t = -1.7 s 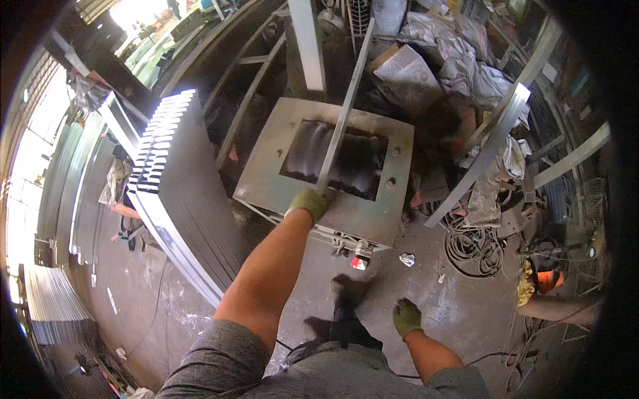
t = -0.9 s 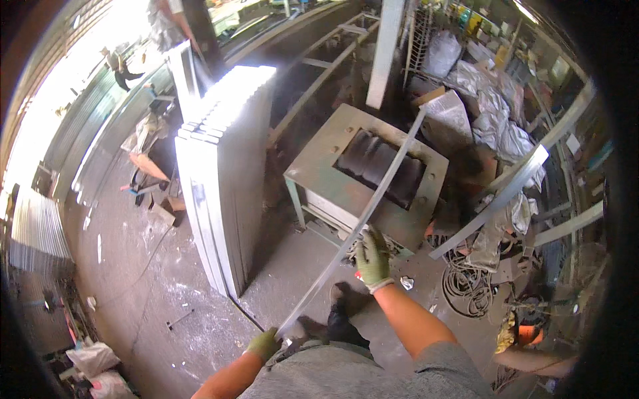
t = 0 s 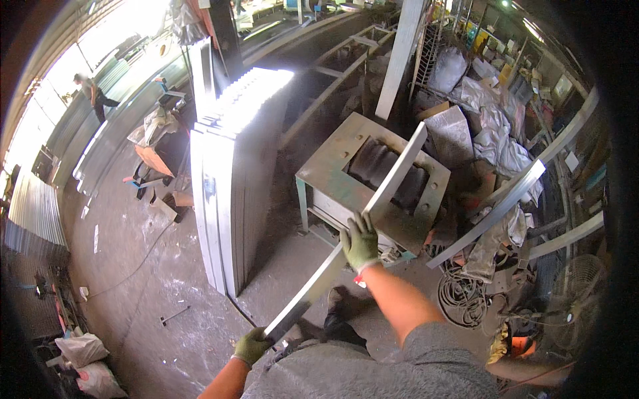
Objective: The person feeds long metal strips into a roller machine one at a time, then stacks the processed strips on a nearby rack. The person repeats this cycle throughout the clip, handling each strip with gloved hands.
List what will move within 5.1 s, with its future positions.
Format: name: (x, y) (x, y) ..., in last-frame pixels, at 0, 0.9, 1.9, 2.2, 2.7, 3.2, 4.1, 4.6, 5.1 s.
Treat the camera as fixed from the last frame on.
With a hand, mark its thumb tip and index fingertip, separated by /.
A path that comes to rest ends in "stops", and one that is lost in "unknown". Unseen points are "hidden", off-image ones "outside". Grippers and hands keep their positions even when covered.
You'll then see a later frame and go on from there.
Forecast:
long flat silver metal tube: (350, 239) (359, 241) (335, 266) (368, 214) (406, 151) (403, 153) (385, 197) (335, 271) (307, 288)
left hand: (273, 338)/(269, 332) (286, 324)/(283, 329) (247, 365)/(241, 363) (305, 305)/(292, 303) (376, 211)/(360, 211) (357, 241)/(339, 245) (341, 278)/(327, 282) (267, 359)/(257, 358) (235, 368)/(226, 364)
right hand: (343, 232)/(351, 220) (350, 222)/(360, 207) (309, 287)/(318, 265) (355, 229)/(362, 212) (381, 225)/(387, 211) (382, 196)/(389, 186) (361, 228)/(370, 217) (312, 308)/(314, 299) (354, 246)/(341, 249)

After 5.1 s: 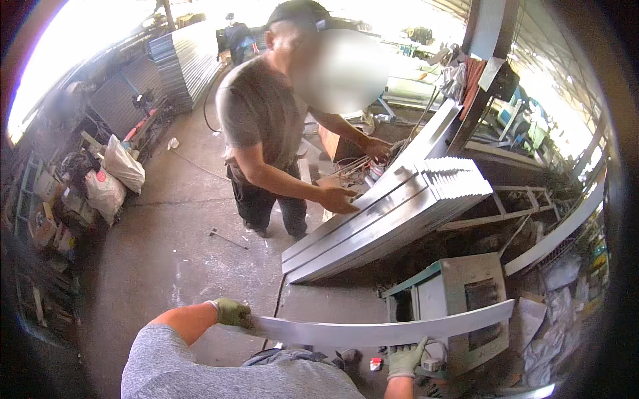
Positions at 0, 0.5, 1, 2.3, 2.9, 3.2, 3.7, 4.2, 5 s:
long flat silver metal tube: (374, 334) (487, 318) (353, 330) (457, 328) (420, 338) (394, 347) (414, 339) (417, 337) (432, 335)
left hand: (250, 327)/(243, 317) (348, 334)/(355, 322) (343, 341)/(377, 297) (368, 347)/(370, 339) (302, 356)/(306, 348) (264, 349)/(271, 341) (287, 344)/(296, 338) (295, 349)/(296, 341) (355, 343)/(342, 342)
right hand: (428, 337)/(414, 331) (448, 337)/(468, 320) (396, 355)/(390, 355) (463, 307)/(462, 314) (403, 324)/(404, 331) (371, 329)/(371, 337) (391, 328)/(392, 335) (392, 328)/(395, 329) (436, 311)/(435, 321)

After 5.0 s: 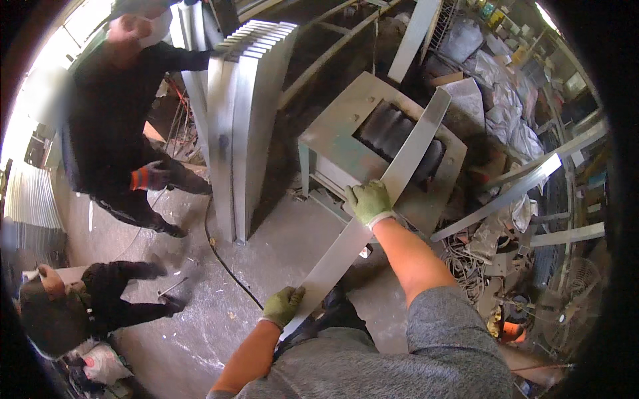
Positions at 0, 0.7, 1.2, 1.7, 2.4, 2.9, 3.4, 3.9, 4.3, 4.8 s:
long flat silver metal tube: (367, 214) (330, 266) (355, 218) (393, 179) (332, 263) (360, 219) (388, 187) (358, 231) (312, 286) (162, 358)
left hand: (304, 290)/(297, 294) (242, 354)/(242, 355) (264, 308)/(263, 318) (313, 290)/(309, 267) (251, 358)/(254, 343) (278, 323)/(274, 312) (334, 270)/(317, 272) (279, 319)/(274, 322) (237, 361)/(236, 361) (107, 383)/(97, 380)
right hand: (348, 190)/(358, 196) (275, 291)/(282, 292) (317, 248)/(321, 242) (357, 182)/(368, 191) (276, 296)/(286, 297) (312, 243)/(322, 243) (358, 172)/(366, 177) (307, 240)/(318, 246) (256, 315)/(267, 311) (160, 343)/(163, 333)

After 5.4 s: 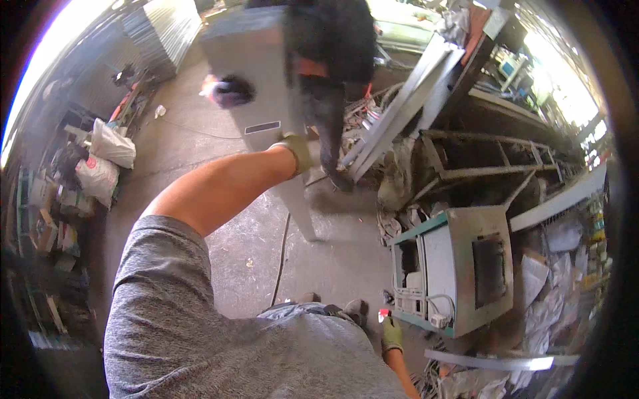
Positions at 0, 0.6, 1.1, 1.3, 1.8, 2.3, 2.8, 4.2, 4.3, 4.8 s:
long flat silver metal tube: (289, 184) (346, 194) (378, 194) (404, 184) (433, 147) (441, 131) (437, 128) (434, 134) stops
left hand: (291, 170)/(291, 164) (362, 218)/(364, 211) (411, 240)/(427, 229) (311, 233)/(306, 226) (276, 266)/(273, 270) (281, 208)/(279, 209) (301, 222)/(298, 224) (314, 217)/(309, 221) (314, 217)/(309, 221) (320, 210)/(313, 213)
right hand: (383, 319)/(383, 318) (362, 237)/(373, 219) (379, 200)/(385, 200) (412, 179)/(412, 186) (451, 140)/(448, 152) (454, 128)/(453, 135) (444, 126)/(447, 133) (439, 131)/(440, 141) stops

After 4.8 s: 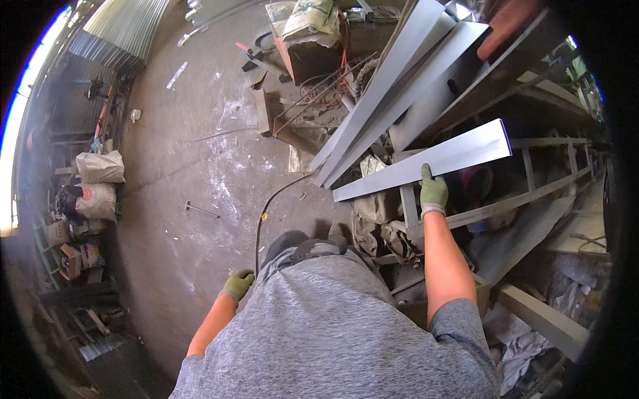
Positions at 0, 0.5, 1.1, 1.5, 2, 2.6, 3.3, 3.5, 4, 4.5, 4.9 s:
long flat silver metal tube: (419, 166) (426, 178) (422, 170) (417, 168) (415, 163) (414, 164) (394, 162) stops
left hand: (252, 276)/(251, 272) (256, 234)/(255, 230) (255, 245)/(255, 242) (254, 243)/(254, 240) (252, 262)/(253, 260) (251, 257)/(250, 254) (241, 237)/(241, 236) (250, 220)/(253, 217) (283, 250)/(285, 245) (318, 290)/(317, 283) (321, 304)/(320, 295)
right hand: (424, 165)/(427, 172) (423, 178)/(427, 181) (426, 171)/(427, 179) (427, 168)/(429, 174) (427, 158)/(428, 167) (416, 166)/(422, 169) (356, 245)/(363, 243) (352, 274)/(356, 275) (324, 338)/(325, 335) (297, 374)/(293, 374) (329, 383)/(329, 381)

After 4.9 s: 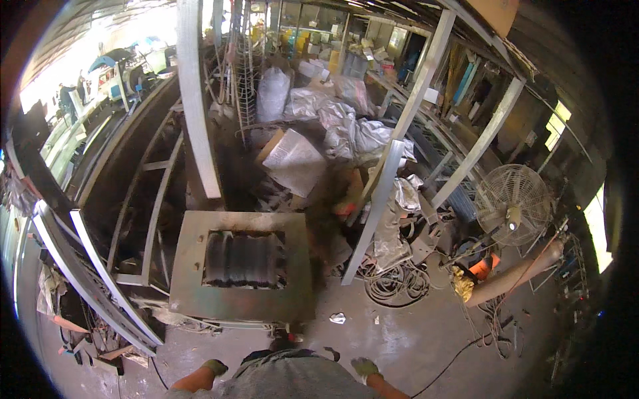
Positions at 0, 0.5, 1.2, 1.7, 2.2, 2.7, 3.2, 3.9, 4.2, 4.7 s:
long flat silver metal tube: (375, 214) (375, 214) (375, 204) (371, 239) (297, 349) (246, 385) (255, 356) (243, 359) (238, 325) (240, 331)
left hand: (230, 370)/(226, 370) (246, 362)/(246, 364) outside (296, 390)/(290, 391) outside/(256, 396) outside outside/(235, 392) outside outside outside
right hand: (352, 361)/(357, 359) (373, 252)/(384, 250) (378, 176)/(382, 176) (369, 225)/(370, 220) (314, 284)/(308, 270) (271, 267)/(261, 255) (265, 315)/(253, 308) (240, 333)/(240, 330) (228, 301)/(237, 301) (233, 313)/(244, 311)

